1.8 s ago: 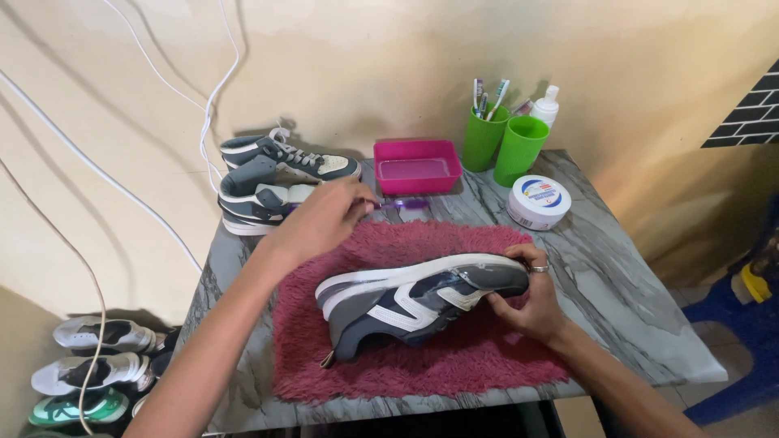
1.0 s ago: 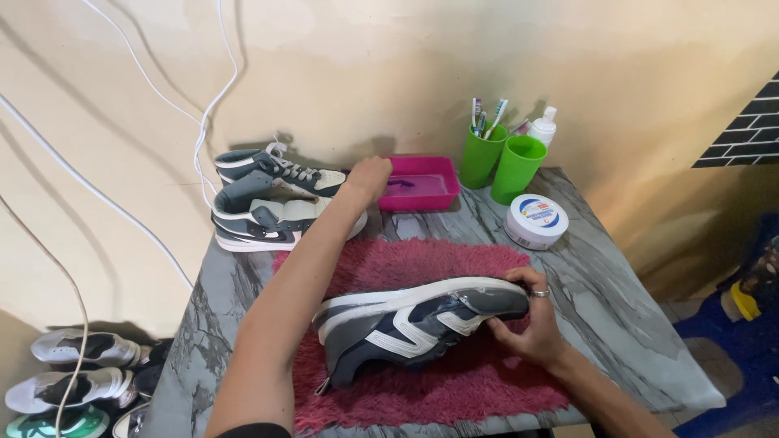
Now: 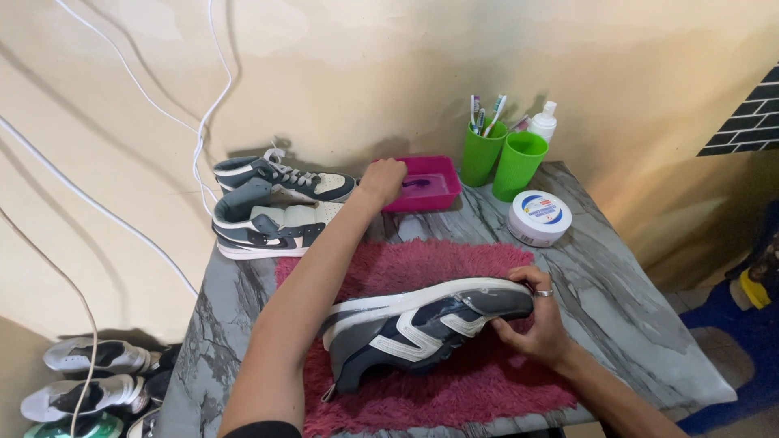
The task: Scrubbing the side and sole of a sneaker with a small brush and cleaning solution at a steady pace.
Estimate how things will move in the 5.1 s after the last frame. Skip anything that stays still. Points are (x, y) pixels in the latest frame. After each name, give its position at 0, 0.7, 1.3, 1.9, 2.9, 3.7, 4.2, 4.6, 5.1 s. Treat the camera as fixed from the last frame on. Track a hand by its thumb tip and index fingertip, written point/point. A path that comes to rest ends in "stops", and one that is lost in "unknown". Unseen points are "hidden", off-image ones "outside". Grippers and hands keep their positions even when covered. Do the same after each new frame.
purple toothbrush: (389, 183) (389, 182) (348, 304) (341, 326) (363, 340) (347, 322) (358, 321) (374, 327) (375, 325)
left hand: (391, 179)/(397, 179) (387, 182)/(393, 181) (348, 306)/(357, 302) (340, 322)/(349, 329) (362, 347)/(368, 343) (345, 323)/(352, 332) (356, 323)/(364, 331) (371, 326)/(375, 333) (371, 325)/(375, 330)

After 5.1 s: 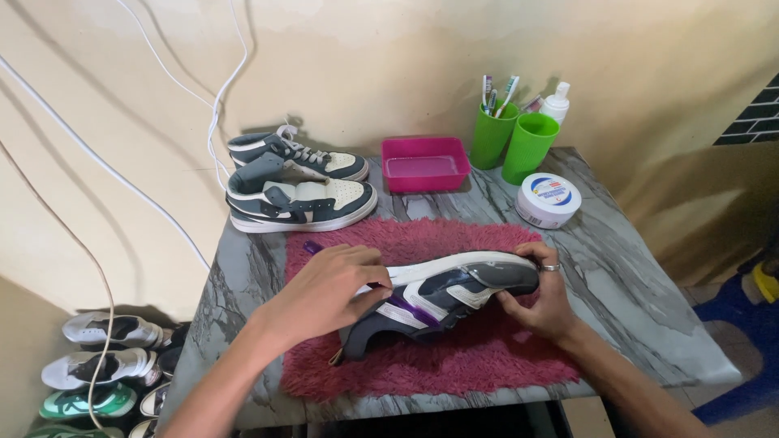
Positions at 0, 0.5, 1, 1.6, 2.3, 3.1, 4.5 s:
purple toothbrush: (382, 292) (380, 292) (376, 291) (375, 293) (367, 293) (343, 288) (331, 288)
left hand: (379, 292)/(382, 297) (377, 295)/(381, 298) (378, 293)/(381, 293) (377, 296)/(384, 298) (374, 296)/(379, 297) (348, 292)/(354, 291) (335, 295)/(339, 289)

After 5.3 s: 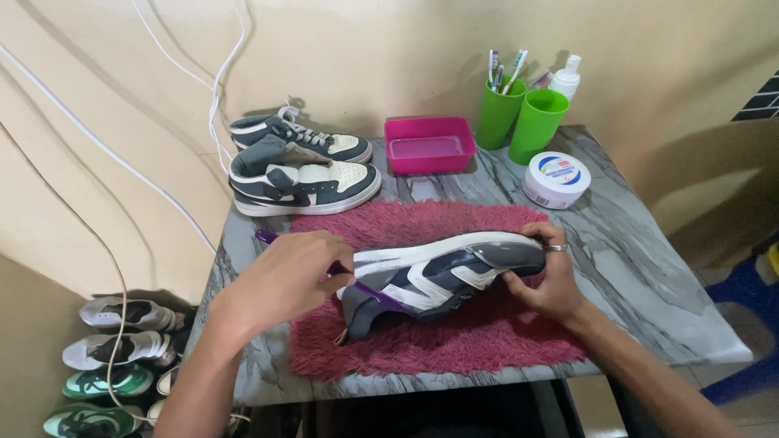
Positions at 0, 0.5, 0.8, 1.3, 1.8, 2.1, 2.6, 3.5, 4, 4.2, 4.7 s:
purple toothbrush: (341, 276) (342, 275) (368, 281) (343, 251) (341, 268) (358, 269) (339, 263) (397, 138) (405, 148) stops
left hand: (345, 282)/(347, 279) (343, 281)/(346, 279) (372, 285)/(372, 281) (350, 258)/(357, 255) (341, 268)/(348, 272) (366, 272)/(372, 273) (336, 264)/(351, 264) (402, 133)/(402, 134) (412, 141)/(412, 144) stops

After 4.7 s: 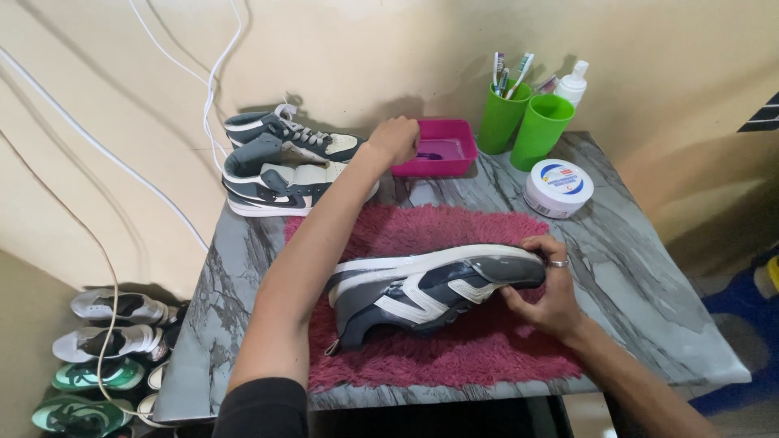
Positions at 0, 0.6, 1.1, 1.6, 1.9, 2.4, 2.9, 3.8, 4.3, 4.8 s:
purple toothbrush: (404, 152) (382, 153) (324, 265) (332, 280) (317, 271) (323, 275) (332, 284) (291, 261) (306, 266) (318, 259)
left hand: (409, 145)/(411, 151) (382, 154)/(385, 152) (325, 266)/(331, 266) (336, 282)/(339, 284) (321, 272)/(326, 278) (328, 275)/(333, 281) (342, 285)/(342, 290) (302, 266)/(303, 267) (316, 266)/(319, 271) (330, 260)/(331, 264)

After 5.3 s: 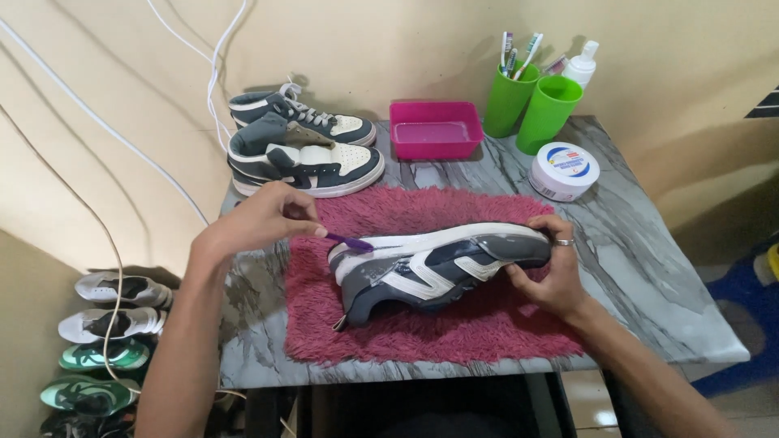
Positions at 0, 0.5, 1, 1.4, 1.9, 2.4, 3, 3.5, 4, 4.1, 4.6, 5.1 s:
purple toothbrush: (312, 229) (295, 236) (302, 238) (328, 245) (317, 255) (312, 262) (321, 268) (343, 268) (355, 271) (357, 273) (336, 263) (326, 262)
left hand: (318, 232)/(320, 236) (300, 238)/(303, 243) (312, 236)/(310, 243) (337, 245)/(339, 249) (324, 258)/(330, 261) (321, 267)/(320, 270) (332, 269)/(334, 269) (360, 273)/(357, 271) (368, 279)/(365, 273) (374, 282)/(370, 275) (346, 269)/(347, 263) (338, 266)/(343, 260)

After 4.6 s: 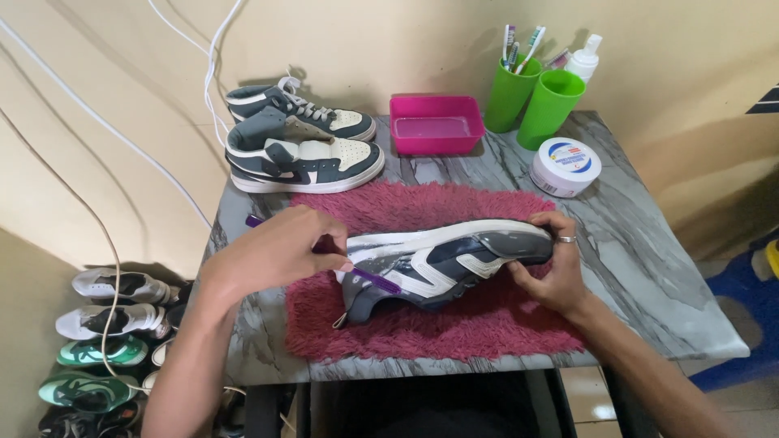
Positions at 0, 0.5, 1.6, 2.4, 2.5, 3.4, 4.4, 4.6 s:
purple toothbrush: (335, 260) (326, 259) (459, 273) (547, 204) (543, 208) (530, 233) (497, 237) (526, 228)
left hand: (346, 266)/(346, 261) (338, 263)/(342, 257) (465, 286)/(479, 275) (461, 301)/(457, 270) (444, 314)/(448, 280) (386, 317)/(393, 255) (374, 312)/(395, 257) (372, 311)/(395, 258)
right hand: (509, 262)/(539, 222) (508, 261)/(539, 223) (506, 260)/(541, 221) (559, 229)/(557, 212) (557, 224)/(548, 211) (525, 234)/(551, 216) (494, 233)/(523, 221) (518, 223)/(548, 214)

